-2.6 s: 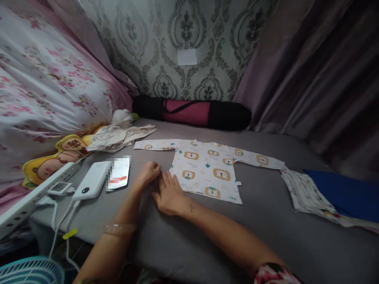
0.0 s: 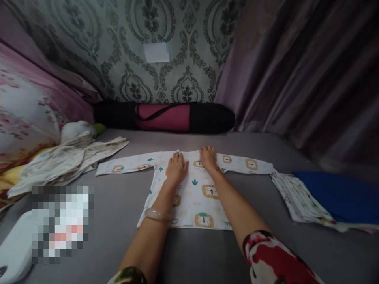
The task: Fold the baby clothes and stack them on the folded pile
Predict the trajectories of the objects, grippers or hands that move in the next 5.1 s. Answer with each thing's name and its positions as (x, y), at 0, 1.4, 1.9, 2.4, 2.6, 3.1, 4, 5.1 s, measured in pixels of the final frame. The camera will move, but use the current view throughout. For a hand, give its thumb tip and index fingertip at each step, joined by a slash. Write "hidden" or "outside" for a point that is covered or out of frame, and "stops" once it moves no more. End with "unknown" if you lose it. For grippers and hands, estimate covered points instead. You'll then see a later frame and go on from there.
left hand: (187, 161)/(182, 153) (172, 203)/(167, 186) (171, 204)/(167, 187) (203, 172)/(203, 169) (219, 163)/(220, 161) (225, 169)/(219, 157) (173, 146)/(178, 154) (170, 157)/(172, 154)
right hand: (201, 149)/(202, 150) (211, 214)/(208, 193) unknown

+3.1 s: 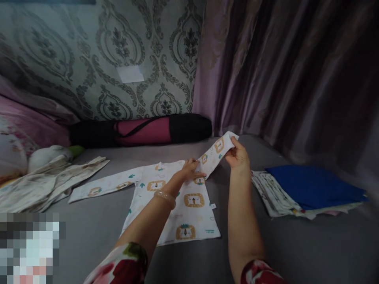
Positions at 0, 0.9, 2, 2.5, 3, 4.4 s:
left hand: (205, 175)/(200, 164) (150, 160)/(158, 166) (150, 171)/(152, 167) (149, 174)/(152, 167) (153, 169)/(156, 165) (158, 174)/(158, 166)
right hand: (229, 136)/(231, 137) (166, 156)/(168, 152) (182, 165)/(189, 158) (182, 164)/(189, 158) (188, 158)/(192, 153) unknown

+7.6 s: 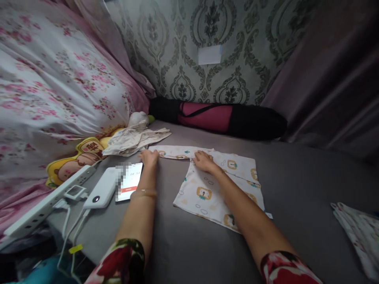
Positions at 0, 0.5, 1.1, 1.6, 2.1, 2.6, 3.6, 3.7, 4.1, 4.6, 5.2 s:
left hand: (157, 152)/(152, 151) (161, 133)/(159, 131) (204, 121)/(201, 121) (205, 157)/(207, 149) (193, 162)/(196, 157) (190, 158)/(190, 158) (200, 149)/(194, 150) (200, 149)/(193, 150) (199, 149)/(194, 149) (215, 156)/(214, 152) (215, 160)/(207, 150)
right hand: (194, 158)/(194, 154) (199, 152)/(197, 150) (193, 155)/(196, 150) (248, 153)/(230, 154) (237, 163)/(238, 159) (241, 163)/(241, 162) (250, 165)/(246, 164) (250, 165)/(246, 164) (251, 165)/(249, 164) (221, 161)/(221, 155) (230, 166)/(233, 158)

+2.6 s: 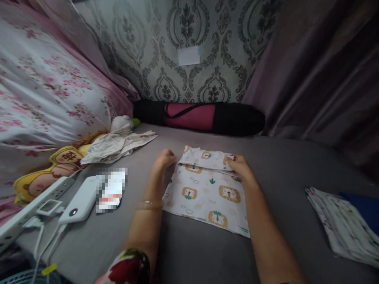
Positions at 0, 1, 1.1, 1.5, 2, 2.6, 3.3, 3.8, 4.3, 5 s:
left hand: (176, 159)/(176, 159) (186, 149)/(180, 151) (185, 149)/(180, 150) (185, 149)/(180, 150) (200, 155)/(199, 151) (201, 158)/(193, 149) (205, 159)/(203, 150) (195, 149)/(195, 145) (183, 144)/(185, 142) (190, 154)/(191, 148)
right hand: (226, 159)/(226, 158) (233, 161)/(230, 159) (233, 160)/(230, 160) (234, 160)/(233, 159) (205, 159)/(205, 153) (214, 163)/(218, 155) (224, 159)/(223, 152) (219, 160)/(218, 152) (219, 159)/(218, 152) (212, 163)/(212, 155)

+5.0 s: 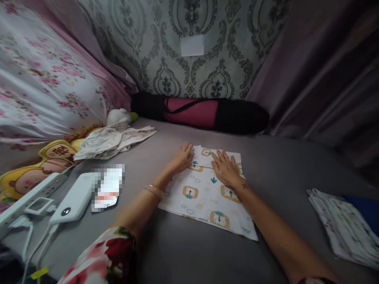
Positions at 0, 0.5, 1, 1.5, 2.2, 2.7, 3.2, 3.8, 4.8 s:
left hand: (191, 152)/(192, 146) (177, 163)/(179, 161) (176, 161)/(177, 161) (175, 162)/(181, 159) (198, 155)/(194, 146) (197, 165)/(194, 151) (174, 202)/(179, 185) (202, 216)/(208, 198) (169, 210)/(173, 207)
right hand: (214, 162)/(213, 153) (188, 146)/(181, 144) (186, 143)/(184, 144) (193, 141)/(190, 137) (221, 156)/(222, 150) (228, 168)/(229, 157) (246, 235)/(234, 213) (211, 226)/(205, 204) (255, 241)/(246, 238)

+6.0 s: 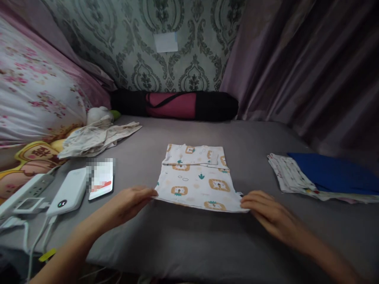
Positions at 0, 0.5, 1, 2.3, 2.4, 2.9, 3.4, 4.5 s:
white lion-print baby shirt: (196, 177) (196, 162) (196, 159) stops
right hand: (253, 209)/(240, 207) (229, 154)/(226, 153) (225, 149)/(225, 148) (199, 159)/(197, 151) (196, 161)/(196, 152) (199, 160)/(197, 152) (191, 157)/(191, 148) (207, 155)/(209, 147)

